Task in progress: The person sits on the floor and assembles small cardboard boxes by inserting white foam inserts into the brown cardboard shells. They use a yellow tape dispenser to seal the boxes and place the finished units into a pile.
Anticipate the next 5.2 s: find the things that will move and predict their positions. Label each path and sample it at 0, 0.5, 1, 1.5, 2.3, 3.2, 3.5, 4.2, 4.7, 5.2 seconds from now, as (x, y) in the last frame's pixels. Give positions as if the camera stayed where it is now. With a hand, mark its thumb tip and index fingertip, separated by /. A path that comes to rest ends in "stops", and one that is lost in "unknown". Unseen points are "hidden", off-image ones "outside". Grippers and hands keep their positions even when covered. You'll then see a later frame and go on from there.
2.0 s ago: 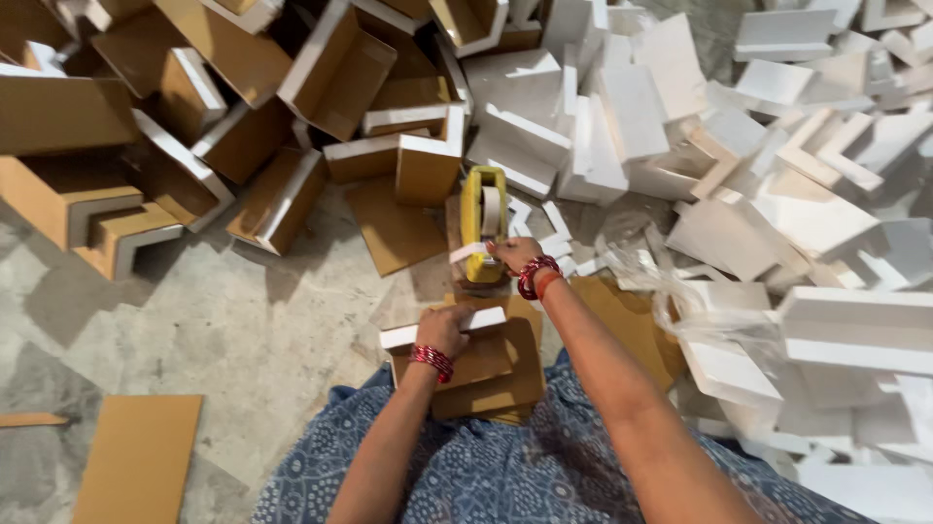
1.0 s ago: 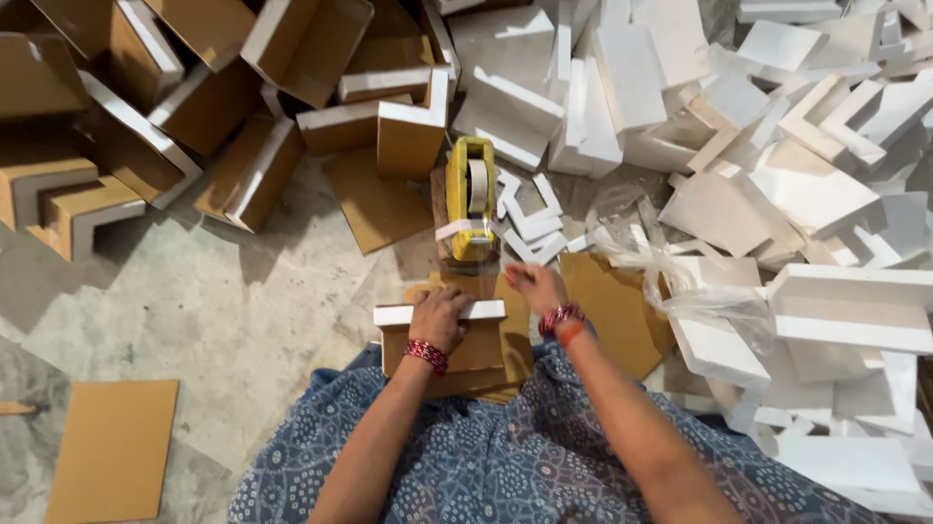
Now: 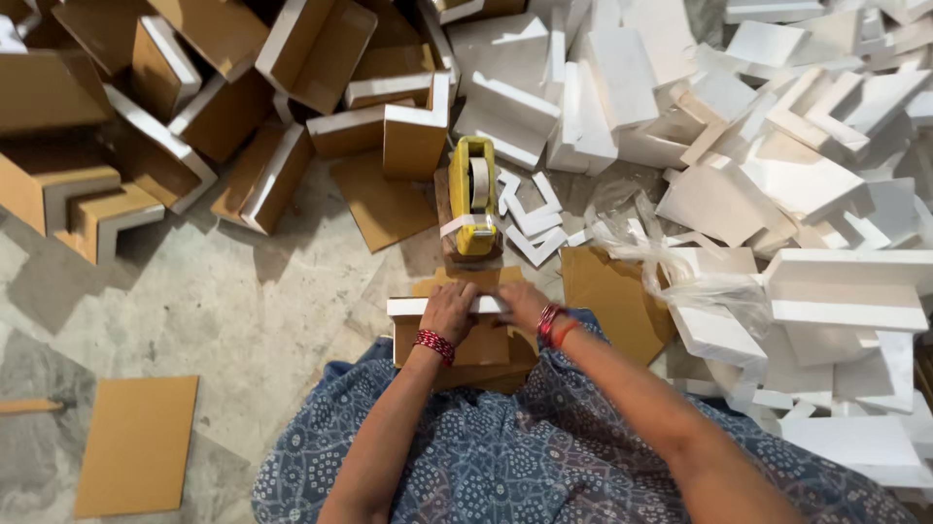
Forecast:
cardboard-covered foam corner piece: (450, 329) (497, 316) (511, 313) (514, 319) (512, 325) hidden hidden hidden hidden hidden
white L-shaped foam insert: (719, 327) (719, 327) (719, 327) (719, 327) (719, 327) (719, 327) (719, 327) (685, 334) (702, 287) (478, 343)
large creased brown cardboard sheet: (496, 364) (496, 364) (496, 364) (496, 364) (496, 364) (496, 364) (471, 332) (474, 332) (480, 326) (469, 301)
left hand: (472, 318)/(472, 299) (457, 307)/(451, 286) (468, 306)/(462, 285) (477, 315)/(469, 291) (475, 315)/(457, 290) (423, 316)/(410, 284) (430, 349)/(420, 292) (421, 332)/(411, 296) (419, 296)/(414, 290) (423, 297)/(423, 285)
right hand: (501, 313)/(495, 290) (494, 234)/(501, 220) (485, 325)/(483, 326) (480, 324)/(482, 325) (490, 298)/(496, 294) (644, 202)/(658, 187) (763, 329)/(770, 325) (634, 371)/(622, 359) (754, 297)/(745, 267) (517, 354)/(495, 301)

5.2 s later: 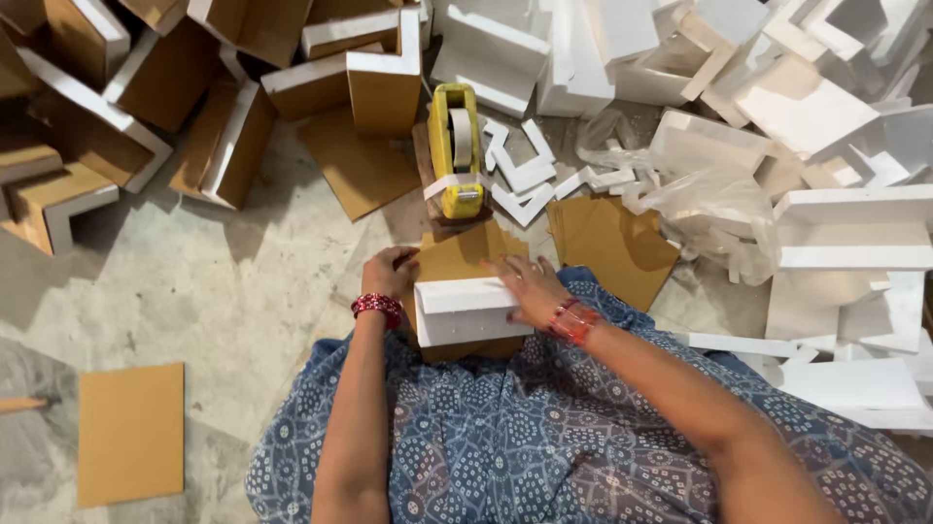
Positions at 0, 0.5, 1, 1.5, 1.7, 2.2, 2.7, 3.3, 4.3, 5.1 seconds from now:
white L-shaped foam insert: (471, 310) (460, 325) (450, 304) (473, 284) (479, 283) (473, 279) (471, 273) (467, 266) (441, 269) (444, 270)
large creased brown cardboard sheet: (461, 265) (442, 266) (439, 266) (482, 312) (493, 311) hidden hidden hidden hidden hidden
small brown cardboard sheet: (612, 250) (612, 250) (612, 250) (612, 250) (594, 251) (608, 260) (468, 310) (474, 298) (452, 298) (456, 301)
left hand: (415, 261)/(415, 248) (416, 254)/(416, 240) (433, 269)/(436, 264) (446, 284)/(446, 260) (450, 282)/(452, 258) (449, 278)/(448, 258) (471, 286)/(457, 254) (447, 269)/(451, 260) (463, 276)/(468, 255) (462, 277)/(469, 254)
right hand: (514, 317)/(490, 263) (513, 302)/(490, 297) (497, 260)/(477, 229) (547, 246)/(554, 224) (619, 275)/(636, 244) (638, 276)/(640, 255) (490, 281)/(486, 276) (508, 271)/(480, 246) (495, 218)/(499, 226) (510, 236)/(507, 233)

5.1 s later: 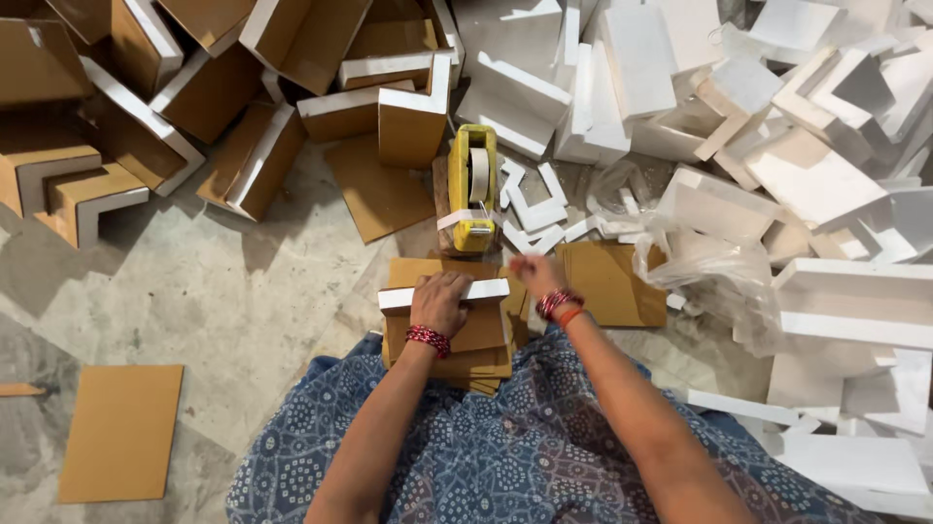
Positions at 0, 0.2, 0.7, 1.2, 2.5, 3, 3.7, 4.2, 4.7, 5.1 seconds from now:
white L-shaped foam insert: (445, 297) (447, 297) (449, 297) (456, 286) (523, 288) (524, 297) (529, 295) (507, 279) (450, 287) (447, 286)
small brown cardboard sheet: (455, 327) (458, 325) (458, 326) (462, 320) (518, 319) (516, 329) (515, 328) (506, 316) hidden hidden
left hand: (463, 303)/(471, 281) (465, 300)/(472, 279) (472, 303)/(474, 286) (450, 291)/(458, 274) (481, 309)/(474, 279) (483, 308)/(475, 286) (485, 309)/(475, 288) (479, 303)/(460, 279) (471, 284)/(472, 270) (468, 291)/(473, 268)
right hand: (513, 264)/(510, 260) (492, 239)/(489, 248) (492, 280)/(496, 277) (500, 287)/(497, 270) (491, 316)/(486, 313) (489, 248)/(488, 249) (500, 281)/(506, 269) (518, 293)/(527, 268) (538, 279)/(542, 279) (491, 220)/(500, 223)

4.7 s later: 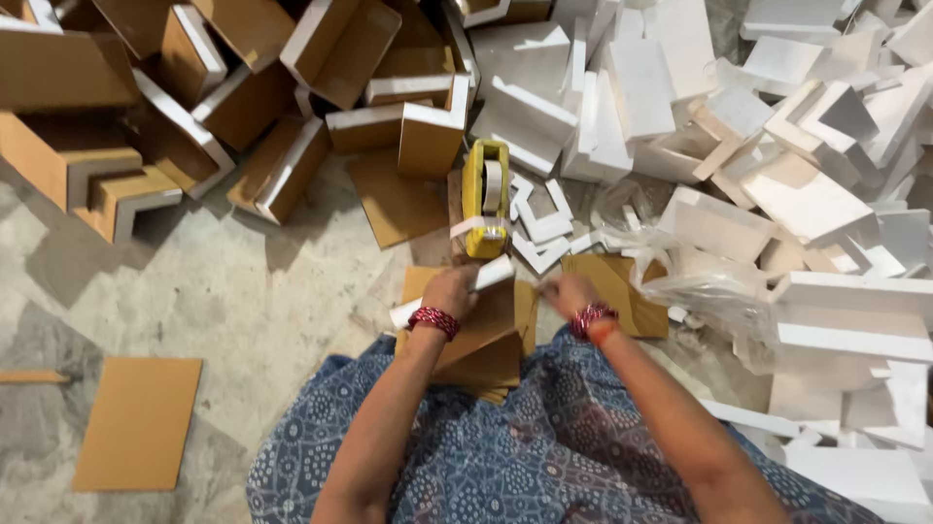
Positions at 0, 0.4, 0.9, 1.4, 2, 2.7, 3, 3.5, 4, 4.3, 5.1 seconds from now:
white L-shaped foam insert: (455, 294) (452, 293) (453, 298) (450, 304) (458, 305) (482, 302) (500, 302) (518, 293) (520, 292) (523, 296) (520, 302)
left hand: (475, 292)/(477, 278) (471, 299)/(477, 277) (469, 302)/(478, 285) (464, 311)/(476, 296) (477, 306)/(480, 296) (433, 304)/(433, 282) (464, 305)/(462, 281) (465, 304)/(477, 277) (482, 303)/(474, 285) (484, 305)/(475, 287) (485, 314)/(473, 293)
right hand: (539, 290)/(543, 291) (495, 232)/(504, 236) (502, 317)/(511, 304) (514, 268)/(517, 264) (497, 297)/(501, 291) (515, 285)/(529, 255) (493, 223)/(502, 229) (484, 321)/(480, 323) (506, 304)/(512, 314) (487, 248)/(484, 252) (495, 279)/(504, 269)

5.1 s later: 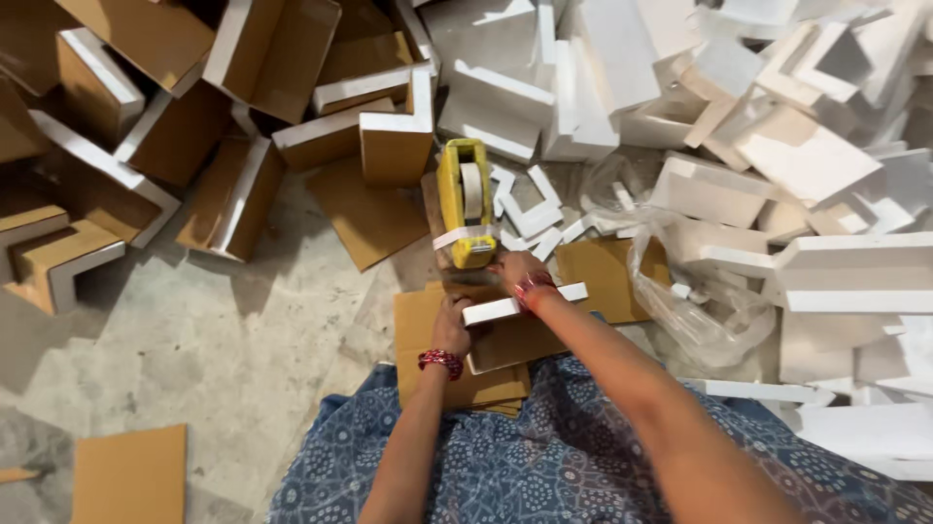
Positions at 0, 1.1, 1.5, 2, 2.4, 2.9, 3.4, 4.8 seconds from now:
white L-shaped foam insert: (856, 274) (838, 262) (765, 246) (468, 365) (458, 334) (466, 330) (468, 325) (447, 324)
large creased brown cardboard sheet: (452, 349) (445, 344) (454, 328) (453, 308) (461, 301) hidden hidden hidden
small brown cardboard sheet: (612, 279) (612, 279) (612, 279) (612, 279) (612, 279) (599, 270) (613, 244) (459, 356)
left hand: (490, 325)/(473, 304) (408, 351)/(400, 293) (409, 300)/(392, 296) (421, 297)/(409, 284) (436, 326)/(429, 314) (437, 326)/(441, 295) (440, 326)/(442, 300) (463, 340)/(449, 302)
right hand: (494, 283)/(502, 270) (870, 230)/(855, 208) (794, 239)/(805, 220) (500, 343)/(477, 334) (470, 307)/(454, 288) (602, 278)/(592, 244) (655, 246)/(664, 231) (481, 313)/(468, 303)

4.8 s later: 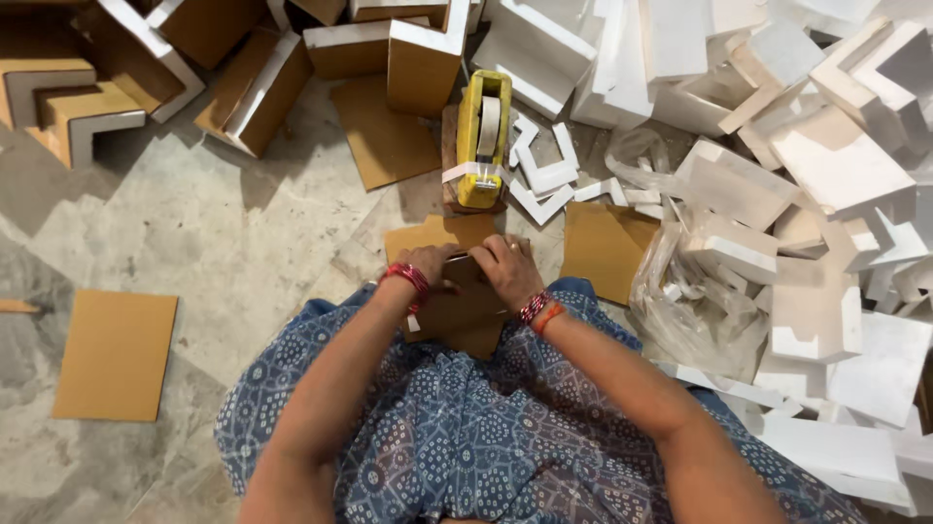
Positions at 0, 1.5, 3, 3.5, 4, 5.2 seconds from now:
white L-shaped foam insert: (449, 268) (448, 251) (452, 259) (453, 253) (501, 255) (517, 260)
small brown cardboard sheet: (455, 295) (455, 279) (459, 286) (458, 286) (491, 287) (504, 287)
left hand: (461, 288)/(456, 250) (457, 257)/(469, 238) (464, 252)/(474, 238) (463, 255)/(468, 241) (462, 261)/(451, 236) (477, 267)/(475, 251)
right hand: (485, 263)/(474, 250) (496, 181)/(500, 186) (488, 252)/(486, 249) (506, 267)/(501, 237) (491, 168)/(492, 170) (500, 221)/(503, 220)

